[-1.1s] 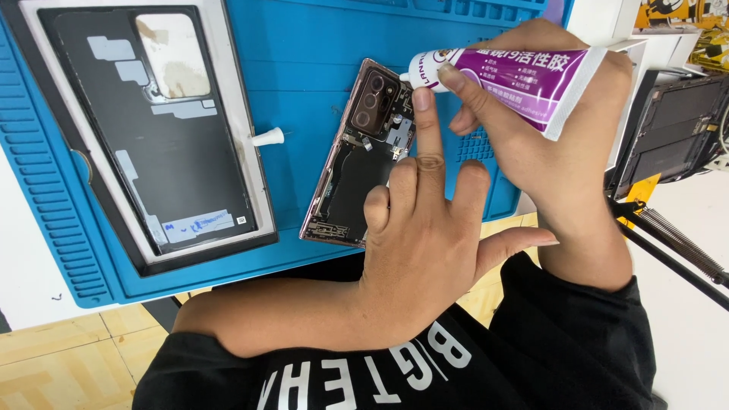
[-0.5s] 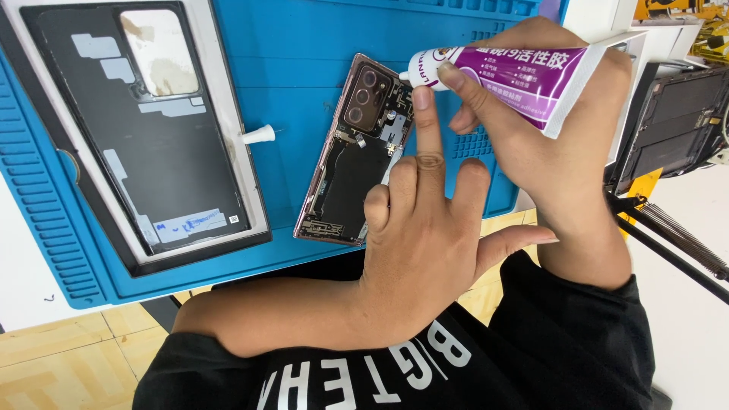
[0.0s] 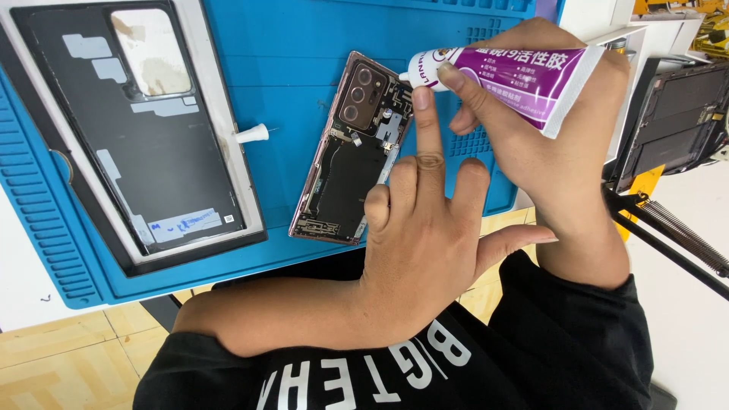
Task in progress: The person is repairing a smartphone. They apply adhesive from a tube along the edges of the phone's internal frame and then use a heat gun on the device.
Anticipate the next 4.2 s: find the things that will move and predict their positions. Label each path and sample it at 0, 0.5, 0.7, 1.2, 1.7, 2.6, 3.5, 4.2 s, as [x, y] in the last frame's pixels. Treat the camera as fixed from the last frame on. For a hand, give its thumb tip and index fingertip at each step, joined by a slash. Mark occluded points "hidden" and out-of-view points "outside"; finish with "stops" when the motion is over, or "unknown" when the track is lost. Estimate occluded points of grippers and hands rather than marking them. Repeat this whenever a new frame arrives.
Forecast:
purple and white adhesive tube: [515, 80] [521, 83] [524, 85] [528, 90] [725, 231] outside outside outside
small white tube cap: [253, 134] [253, 134] [253, 134] [253, 134] [348, 245] outside outside outside
left hand: [556, 233]/[454, 182] [562, 236]/[460, 185] [561, 237]/[460, 187] [565, 241]/[465, 193] [339, 187]/[318, 170] outside outside outside
right hand: [441, 59]/[468, 63] [450, 64]/[478, 62] [452, 66]/[481, 65] [455, 72]/[484, 73] [713, 238]/[702, 206] outside outside outside

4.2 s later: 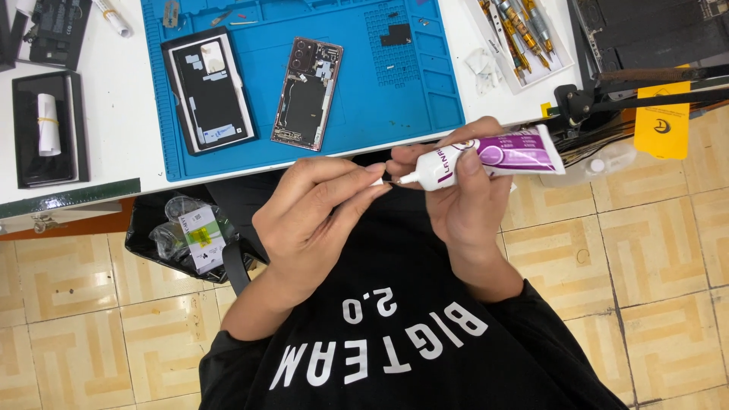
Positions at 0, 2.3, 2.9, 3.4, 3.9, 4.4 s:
phone back cover: [210, 91] [166, 81] [148, 92] [162, 86] [144, 64] outside
black box tray with white lining: [207, 92] [182, 103] stops
left hand: [385, 183]/[383, 172] [201, 109]/[134, 71] [253, 117]/[240, 93] [193, 115]/[163, 100] [152, 112]/[155, 98] [275, 85]/[262, 47]

